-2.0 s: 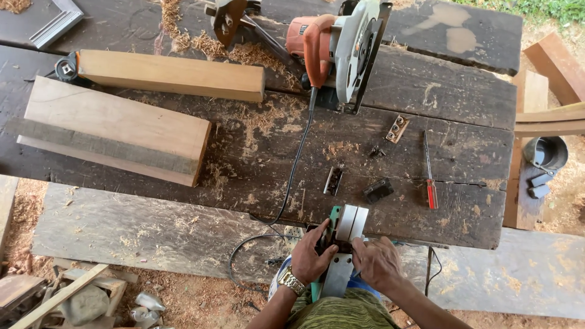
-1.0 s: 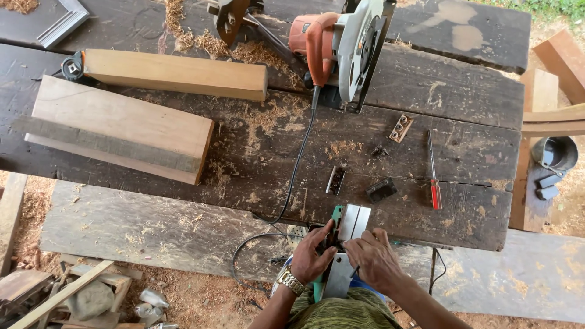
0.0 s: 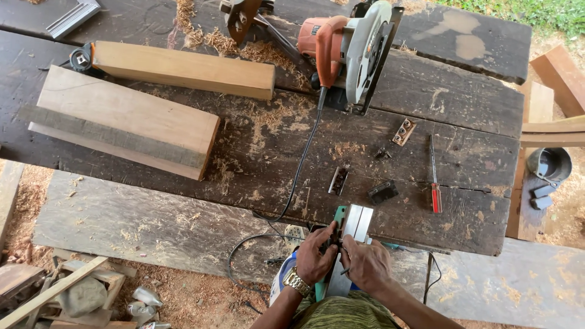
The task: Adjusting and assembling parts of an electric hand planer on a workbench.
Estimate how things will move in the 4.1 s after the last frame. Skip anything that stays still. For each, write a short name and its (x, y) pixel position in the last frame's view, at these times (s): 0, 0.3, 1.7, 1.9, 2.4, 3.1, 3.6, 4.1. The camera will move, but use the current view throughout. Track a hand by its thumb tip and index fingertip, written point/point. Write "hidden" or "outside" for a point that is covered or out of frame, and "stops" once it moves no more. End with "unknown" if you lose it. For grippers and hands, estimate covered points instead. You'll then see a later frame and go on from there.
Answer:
metal T-handle socket wrench: (346, 267) (346, 258) (408, 217) stops
small dark bolt: hidden hidden hidden hidden (377, 155) (350, 242) (343, 244) (342, 245)
right hand: (343, 249)/(349, 252) (343, 249)/(349, 249) (373, 242)/(374, 236) (385, 205)/(387, 200) (379, 157)/(385, 157) (354, 240)/(351, 234) (347, 248)/(348, 242) (345, 249)/(347, 242)

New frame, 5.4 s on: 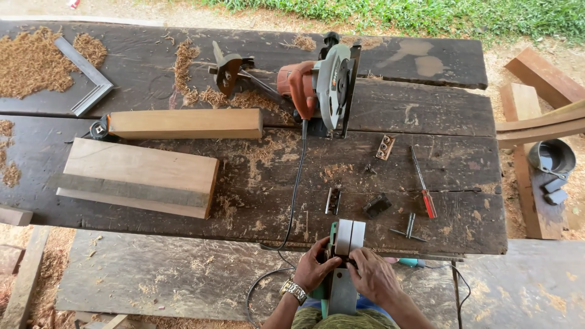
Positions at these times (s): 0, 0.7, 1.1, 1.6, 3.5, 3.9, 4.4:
green and silver electric hand planer: (344, 267) (344, 268) (342, 265) (342, 264) (347, 254) (347, 265) (345, 266)
left hand: (340, 260)/(329, 236) (340, 261)/(328, 237) (337, 262)/(327, 239) (337, 260)/(327, 237) (352, 291)/(354, 279) (335, 265)/(323, 244) (339, 260)/(327, 240)

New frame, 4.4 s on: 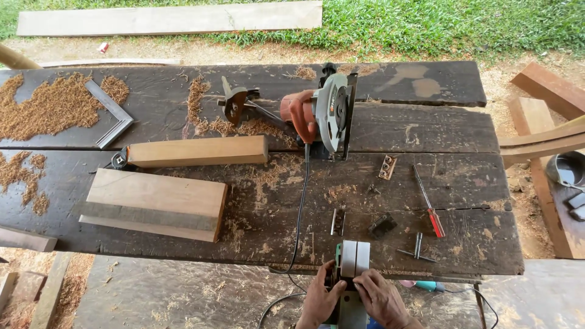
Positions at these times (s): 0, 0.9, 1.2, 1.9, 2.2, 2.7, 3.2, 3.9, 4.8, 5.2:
right hand: (356, 286)/(358, 280) (359, 287)/(362, 282) (359, 286)/(362, 280) (359, 286)/(364, 283) (360, 286)/(362, 279) (361, 285)/(361, 279) (360, 285)/(363, 280) (361, 285)/(363, 282) (361, 286)/(363, 282) (373, 273)/(373, 269)

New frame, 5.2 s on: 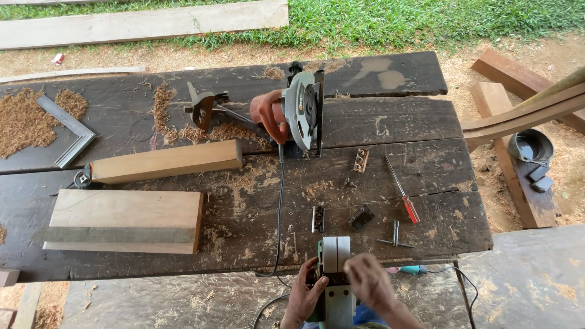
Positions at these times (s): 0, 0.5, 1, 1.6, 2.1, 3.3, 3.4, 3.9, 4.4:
metal T-handle socket wrench: (396, 239) (399, 234) (348, 289) (346, 289) (342, 297) (346, 290) (345, 291) (342, 302) (342, 294)
right hand: (350, 267)/(350, 263) (393, 244)/(397, 242) (355, 295)/(354, 286) (360, 291)/(350, 286) (355, 290)/(351, 288) (351, 288)/(355, 286) (350, 290)/(353, 288) (353, 286)/(352, 289) (357, 290)/(354, 284)

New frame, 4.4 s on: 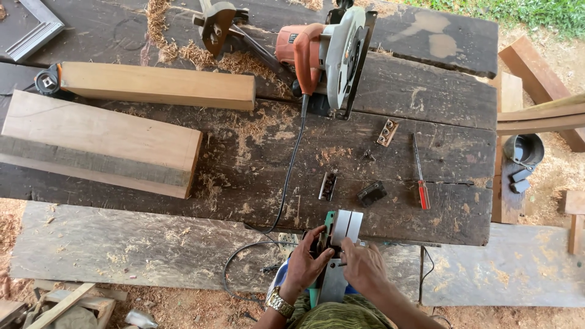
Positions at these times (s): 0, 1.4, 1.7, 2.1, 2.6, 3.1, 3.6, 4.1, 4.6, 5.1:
green and silver electric hand planer: (337, 257) (327, 256) (321, 254) (321, 252) (320, 252) (317, 250) (319, 253) (320, 254) (319, 255) (326, 251)
metal T-handle socket wrench: (343, 263) (395, 218) stops
planer blade with dark holder: (327, 186) (327, 186) (327, 186) (327, 186) (327, 186) (327, 186) (327, 186) (323, 187) (339, 183) (338, 255)
left hand: (333, 252)/(323, 226) (318, 246)/(314, 226) (313, 244)/(311, 225) (312, 243)/(308, 224) (316, 255)/(306, 226) (312, 244)/(305, 225) (312, 246)/(305, 226) (311, 245)/(303, 227) (302, 243)/(296, 230) (318, 261)/(320, 257)
right hand: (349, 257)/(348, 251) (385, 229)/(391, 213) (351, 257)/(353, 239) (352, 254)/(354, 236) (346, 243)/(349, 241) (348, 241)/(348, 237) (330, 188)/(332, 178) (320, 196)/(329, 173) (341, 185)/(347, 187) (348, 256)/(350, 257)

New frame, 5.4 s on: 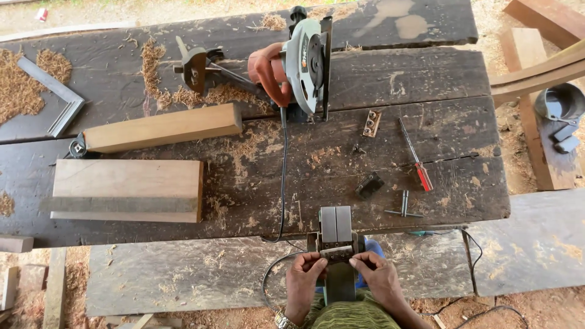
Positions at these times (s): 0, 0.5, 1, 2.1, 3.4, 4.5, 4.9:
left hand: (323, 259)/(321, 256) (324, 257)/(322, 251) (326, 255)/(320, 248) (324, 257)/(321, 250) (324, 261)/(319, 247) (328, 264)/(320, 243) (316, 251)/(308, 239)
right hand: (353, 260)/(354, 261) (353, 257)/(355, 258) (354, 254)/(357, 255) (356, 254)/(358, 252) (355, 261)/(355, 250) (351, 265)/(353, 248) (362, 254)/(365, 246)

